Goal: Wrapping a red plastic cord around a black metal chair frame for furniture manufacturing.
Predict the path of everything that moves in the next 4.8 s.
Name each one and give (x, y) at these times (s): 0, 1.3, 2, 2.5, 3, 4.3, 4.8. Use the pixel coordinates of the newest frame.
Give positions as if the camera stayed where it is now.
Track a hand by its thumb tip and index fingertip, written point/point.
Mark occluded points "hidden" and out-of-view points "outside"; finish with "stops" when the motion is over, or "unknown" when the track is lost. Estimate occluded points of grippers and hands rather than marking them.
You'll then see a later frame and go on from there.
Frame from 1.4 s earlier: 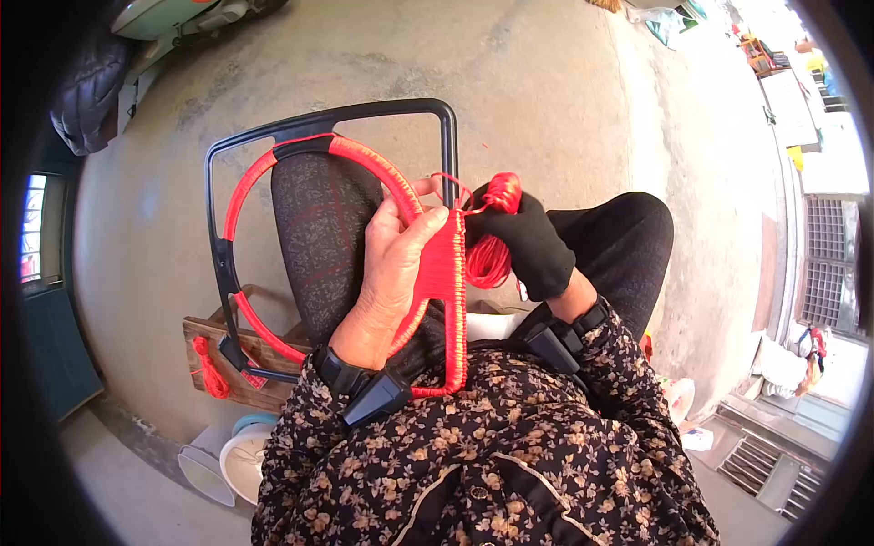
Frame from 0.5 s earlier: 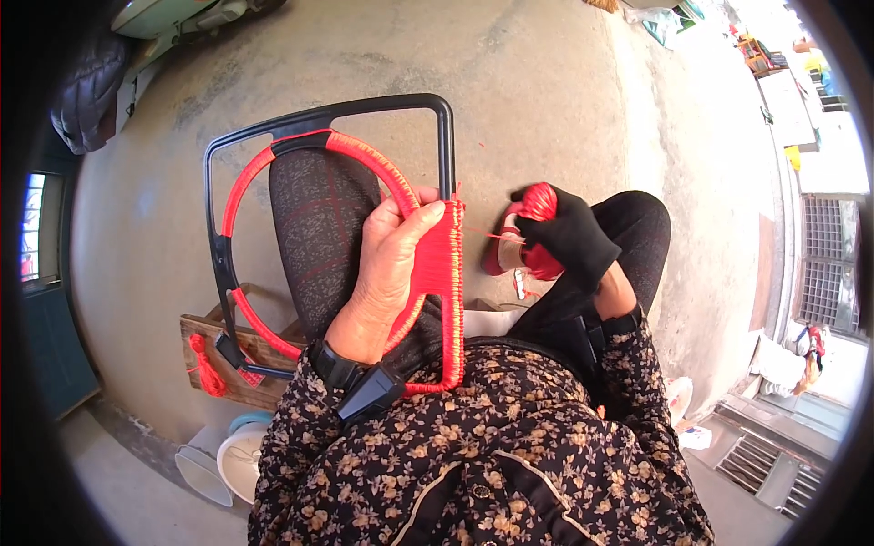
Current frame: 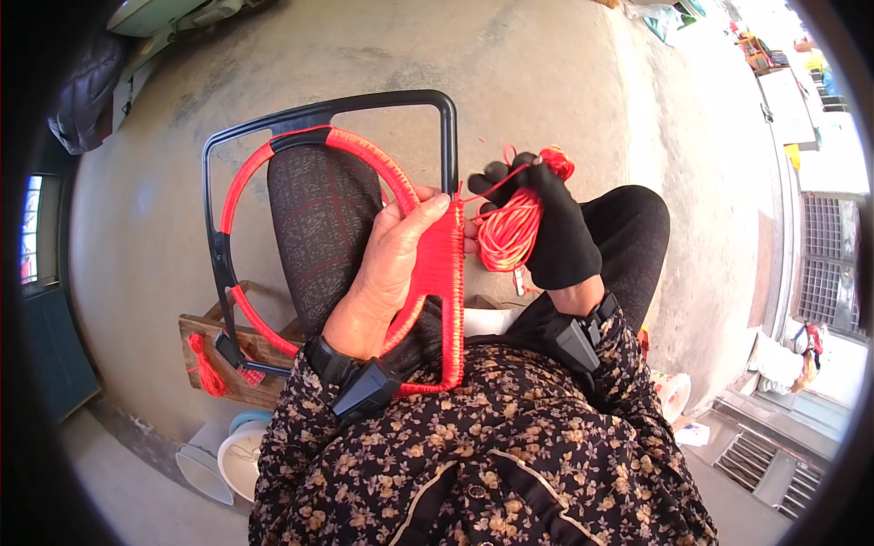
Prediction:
black chair frame with red wrapping: (434, 255) (446, 272) (444, 275) (438, 260) stops
bundle of red plastic cord: (516, 218) (504, 224) (496, 230) (529, 223) (479, 121) (684, 256) (510, 207)
left hand: (440, 195)/(443, 198) (461, 226)/(446, 207) (454, 229)/(443, 213) (453, 200)/(454, 199) (424, 198)/(416, 180) (453, 204)/(449, 189) (454, 206)/(455, 184)
right hand: (530, 169)/(507, 175) (473, 238)/(476, 207) (478, 234)/(474, 215) (543, 177)/(519, 180) (495, 151)/(493, 103) (709, 229)/(688, 206) (482, 214)/(479, 194)

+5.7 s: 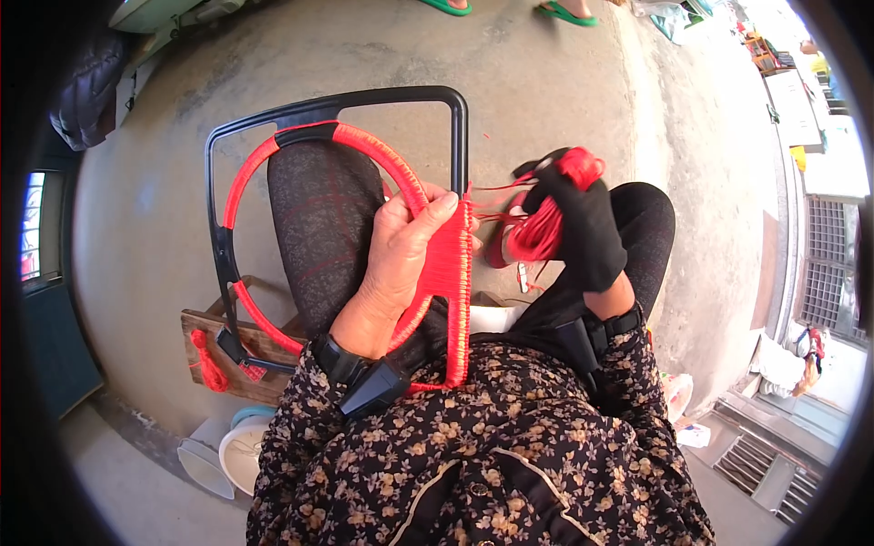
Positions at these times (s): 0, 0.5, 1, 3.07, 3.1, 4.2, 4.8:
bundle of red plastic cord: (549, 212) (481, 274) (432, 163) (548, 212) (545, 212) (541, 200) (460, 110)
left hand: (449, 201)/(449, 203) (434, 190)/(427, 174) (441, 198)/(435, 161) (446, 193)/(443, 184) (445, 193)/(443, 184) (439, 212)/(441, 218) (440, 202)/(432, 166)
right hand: (526, 194)/(530, 184) (454, 259)/(437, 245) (440, 188)/(456, 121) (529, 196)/(529, 179) (524, 191)/(519, 175) (554, 157)/(536, 157) (449, 195)/(428, 160)

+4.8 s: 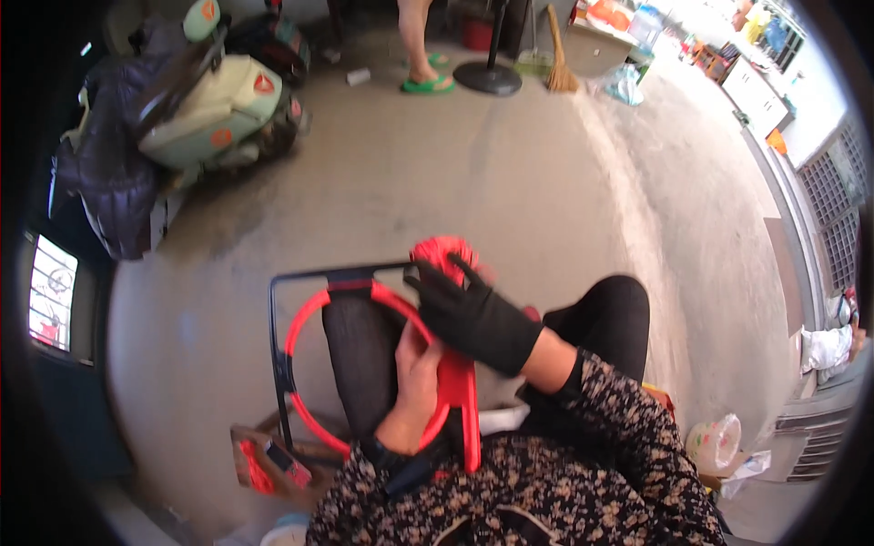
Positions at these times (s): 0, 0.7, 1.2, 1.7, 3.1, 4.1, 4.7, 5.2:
bundle of red plastic cord: (444, 259) (599, 289) (548, 327) (493, 327) (433, 308) (579, 304) (523, 327) (501, 329)
left hand: (443, 330)/(434, 303) (451, 331)/(451, 331) (447, 331)/(447, 323) (445, 331)/(445, 327) (437, 324)/(432, 309) (446, 322)/(446, 319) (452, 326)/(450, 329) (446, 325)/(438, 310)
right hand: (448, 324)/(428, 301) (566, 318)/(559, 299) (532, 311)/(520, 289) (482, 333)/(484, 319) (459, 328)/(446, 315) (594, 276)/(582, 279) (509, 306)/(493, 296) (481, 334)/(477, 328)

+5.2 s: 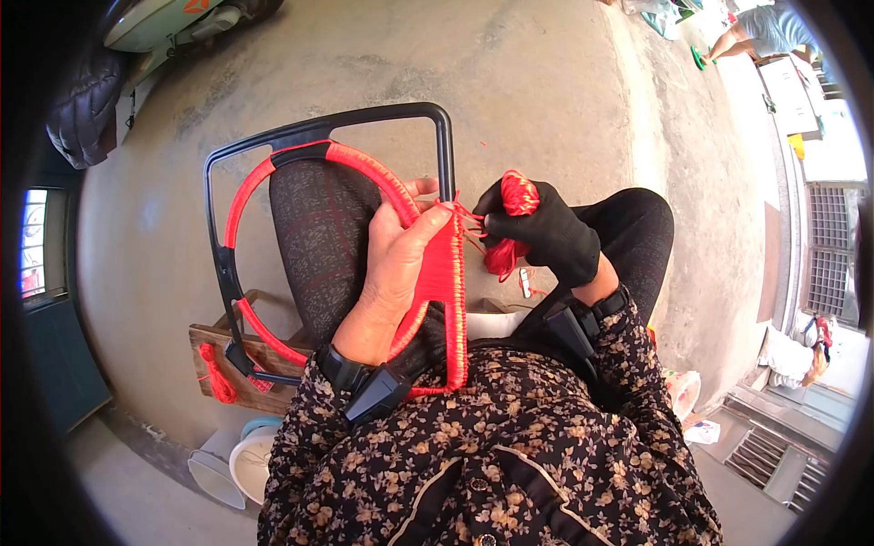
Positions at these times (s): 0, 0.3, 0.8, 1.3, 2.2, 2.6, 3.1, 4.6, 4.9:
bundle of red plastic cord: (512, 221) (544, 222) (576, 222) (579, 208) (411, 126) (525, 158) (634, 239) (541, 262) (436, 181)
left hand: (447, 205)/(436, 185) (444, 203)/(443, 193) (435, 193)/(446, 197) (443, 199)/(444, 205) (435, 197)/(446, 179) (449, 207)/(450, 209) (450, 205)/(448, 203) (433, 193)/(439, 193) (432, 198)/(424, 184)
right hand: (488, 222)/(482, 214) (524, 233)/(522, 220) (600, 175)/(586, 173) (598, 156)/(576, 161) (464, 174)/(466, 143) (550, 224)/(534, 185) (642, 236)/(641, 201) (551, 254)/(529, 230) (463, 199)/(436, 186)

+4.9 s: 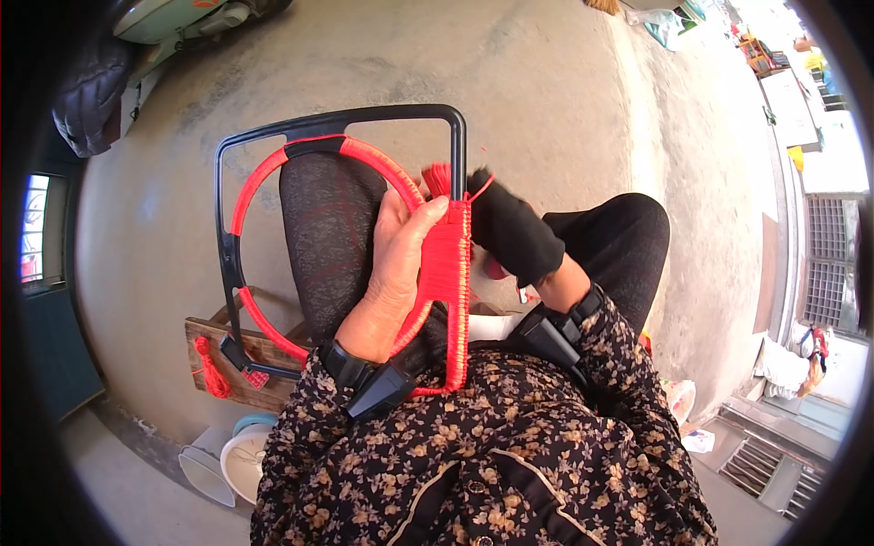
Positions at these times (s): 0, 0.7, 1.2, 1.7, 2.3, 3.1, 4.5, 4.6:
bundle of red plastic cord: (438, 182) (474, 145) (602, 205) (514, 222) (520, 246) (506, 216) (512, 124) (501, 120)
left hand: (434, 197)/(427, 184) (444, 190)/(435, 173) (448, 201)/(439, 194) (447, 201)/(437, 198) (445, 197)/(437, 183) (439, 190)/(446, 195) (438, 195)/(433, 176) (437, 193)/(430, 172)
right hand: (466, 200)/(438, 186) (467, 157)/(466, 129) (607, 174)/(599, 168) (479, 219)/(478, 209) (493, 242)/(494, 241) (489, 179)/(489, 191) (467, 188)/(450, 167) (461, 194)/(443, 178)

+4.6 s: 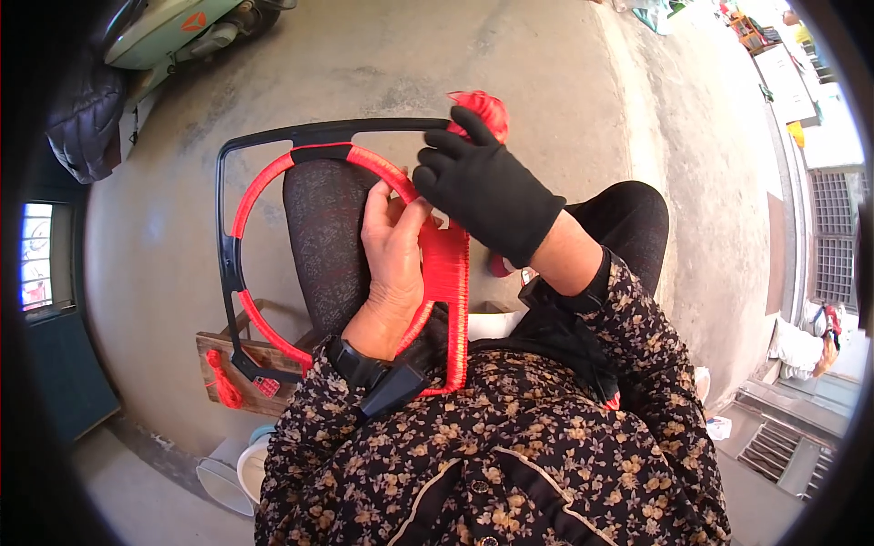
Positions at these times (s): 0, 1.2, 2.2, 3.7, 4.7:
bundle of red plastic cord: (479, 116) (643, 239) (493, 221) (425, 153) (609, 173)
left hand: (423, 193)/(416, 173) (442, 202)/(440, 191) (449, 208)/(449, 201) (435, 191)/(426, 164) (446, 202)/(443, 195)
right hand: (446, 192)/(427, 178) (682, 212)/(648, 203) (462, 224)/(457, 196) (427, 173)/(428, 137) (613, 195)/(627, 172)

